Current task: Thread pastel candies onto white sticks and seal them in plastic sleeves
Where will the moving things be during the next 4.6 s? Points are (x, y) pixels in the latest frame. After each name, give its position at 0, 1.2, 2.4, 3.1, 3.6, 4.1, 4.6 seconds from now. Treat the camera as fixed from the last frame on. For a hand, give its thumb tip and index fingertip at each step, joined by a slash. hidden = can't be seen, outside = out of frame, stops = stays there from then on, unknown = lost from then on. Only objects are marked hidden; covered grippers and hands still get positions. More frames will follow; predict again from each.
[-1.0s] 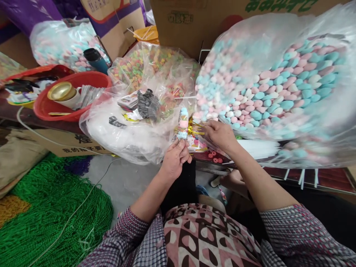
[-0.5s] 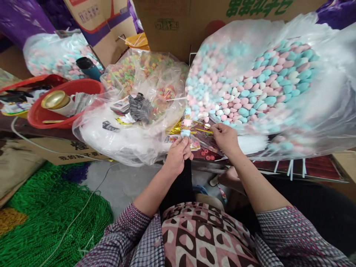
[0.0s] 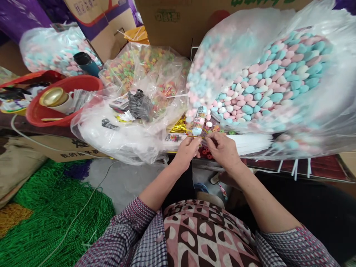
pastel candy skewer in a printed sleeve: (199, 123) (225, 136) (216, 133) (221, 143) (219, 146) (230, 181) (233, 202)
gold twist tie: (204, 136) (214, 153) hidden hidden hidden hidden hidden
left hand: (203, 135)/(201, 143) (215, 146)/(214, 161) (213, 140)/(206, 152) (217, 141)/(226, 140) (196, 127)/(214, 148) (235, 180)/(231, 173) (232, 182)/(238, 181)
right hand: (207, 138)/(205, 141) (216, 151)/(212, 150) (214, 143)/(214, 153) (220, 147)/(218, 151) (239, 161)/(233, 167) (248, 159)/(243, 165) (246, 175)/(246, 184)

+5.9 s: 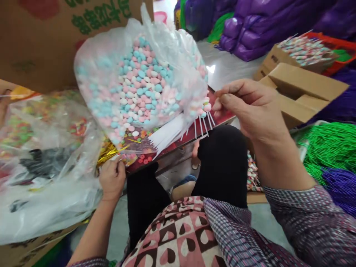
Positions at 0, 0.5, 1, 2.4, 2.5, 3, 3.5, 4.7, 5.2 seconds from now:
clear printed plastic sleeve: hidden hidden (121, 163) (118, 164) (123, 161) (138, 158) (149, 162) (151, 158) (160, 156)
left hand: (121, 162)/(122, 157) (123, 167)/(127, 163) (124, 167)/(128, 164) (117, 165)/(121, 164) (124, 164)/(128, 162) (120, 159)/(143, 153) (136, 163)/(142, 160) (149, 159)/(154, 160) (160, 156)/(164, 155)
right hand: (222, 94)/(216, 94) (178, 99)/(172, 96) (168, 138)/(160, 140) (129, 163)/(135, 160) (126, 161)/(134, 160) (139, 153)/(146, 149) (158, 149)/(166, 151) (157, 150)/(163, 151) (166, 149)/(173, 156)

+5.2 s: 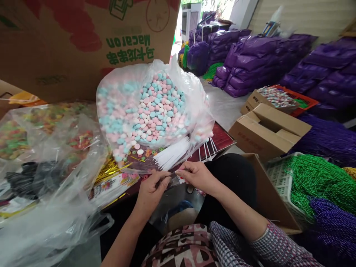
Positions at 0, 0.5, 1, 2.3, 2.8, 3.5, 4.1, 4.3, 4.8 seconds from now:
clear printed plastic sleeve: (169, 177) (160, 170) (155, 168) (149, 172) (158, 176) (154, 180) (146, 174) (148, 176) (152, 181)
white stick threaded with pastel candies: hidden (209, 134) (216, 130) (185, 164) (156, 151) (152, 157) (182, 166) (183, 167) (178, 174)
left hand: (168, 177)/(171, 176) (161, 172)/(163, 174) (157, 170)/(158, 170) (150, 173)/(152, 172) (161, 177)/(162, 177) (156, 177)/(157, 180) (146, 176)/(149, 175) (148, 176)/(150, 177) (152, 178)/(154, 179)
right hand: (175, 171)/(181, 177) (212, 142)/(214, 146) (219, 138)/(220, 145) (210, 171)/(207, 171) (180, 165)/(179, 168) (175, 169)/(176, 174) (204, 171)/(204, 173) (208, 172)/(207, 168) (201, 174)/(202, 173)

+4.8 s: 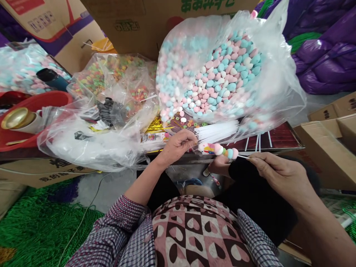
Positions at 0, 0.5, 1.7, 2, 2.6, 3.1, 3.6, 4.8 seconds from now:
clear printed plastic sleeve: (195, 145) (193, 140) (186, 127) (178, 131) (185, 138) (191, 136) (199, 135) (194, 136)
white stick threaded with pastel candies: (219, 150) (212, 148) (194, 134) (189, 141) (188, 141) (194, 140) (201, 138) (196, 139)
left hand: (197, 142)/(197, 144) (200, 135)/(193, 122) (198, 128)/(199, 128) (179, 117)/(184, 114) (184, 117)/(187, 129) (202, 131)/(203, 142) (209, 144)/(208, 147) (208, 136)/(210, 129)
right hand: (250, 158)/(247, 158) (241, 158)/(238, 163) (211, 160)/(206, 163) (210, 163)/(206, 161) (209, 158)/(205, 162) (206, 159)/(202, 164) (213, 155)/(209, 161) (205, 157)/(199, 157)

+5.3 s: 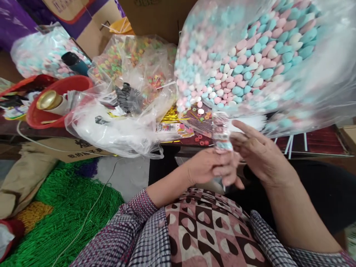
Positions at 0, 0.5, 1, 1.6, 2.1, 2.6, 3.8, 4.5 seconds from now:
clear printed plastic sleeve: (222, 139) (222, 134) (200, 124) (163, 117) (181, 118) (191, 118) (204, 121) (212, 122)
white stick threaded with pastel candies: (222, 143) (221, 135) (199, 125) (163, 119) (181, 120) (191, 120) (204, 122) (211, 124)
gold twist tie: hidden hidden hidden (192, 115) (189, 123) (188, 132) (198, 137) (203, 138)
left hand: (235, 153)/(229, 167) (218, 146)/(215, 157) (189, 133)/(190, 141) (163, 123)/(170, 132) (182, 125)/(184, 133) (189, 126)/(190, 134) (196, 128)/(198, 142) (202, 133)/(202, 132)
right hand: (247, 139)/(231, 130) (218, 138)/(218, 126) (196, 127)/(198, 123) (200, 115)/(200, 118) (192, 127)/(194, 127) (192, 135)/(191, 136) (201, 136)/(201, 142) (205, 139)/(204, 143)

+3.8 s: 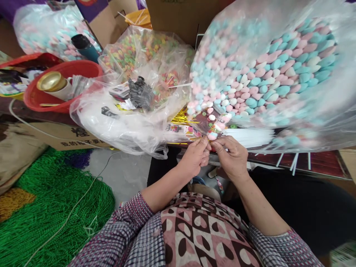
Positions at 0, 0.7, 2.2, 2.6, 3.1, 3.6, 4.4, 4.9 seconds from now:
clear printed plastic sleeve: (219, 127) (226, 129) (216, 151) (281, 171) outside hidden hidden hidden
white stick threaded with pastel candies: (217, 128) (225, 131) (216, 149) (281, 169) outside hidden hidden hidden
gold twist tie: (209, 142) (214, 143) (220, 140) hidden hidden hidden hidden hidden
clear printed plastic sleeve: hidden hidden hidden hidden hidden (186, 132) (185, 132) (198, 133)
left hand: (210, 133)/(208, 147) (215, 139)/(213, 138) (209, 157)/(220, 162) (245, 181)/(256, 182) (219, 139)/(223, 133) (179, 126)/(183, 124) (181, 124)/(180, 126) (207, 131)/(204, 132)
right hand: (213, 141)/(211, 147) (217, 145)/(215, 149) (221, 143)/(222, 147) (300, 151)/(289, 155) outside (351, 162)/(345, 152) (229, 149)/(221, 145) (209, 132)/(209, 137)

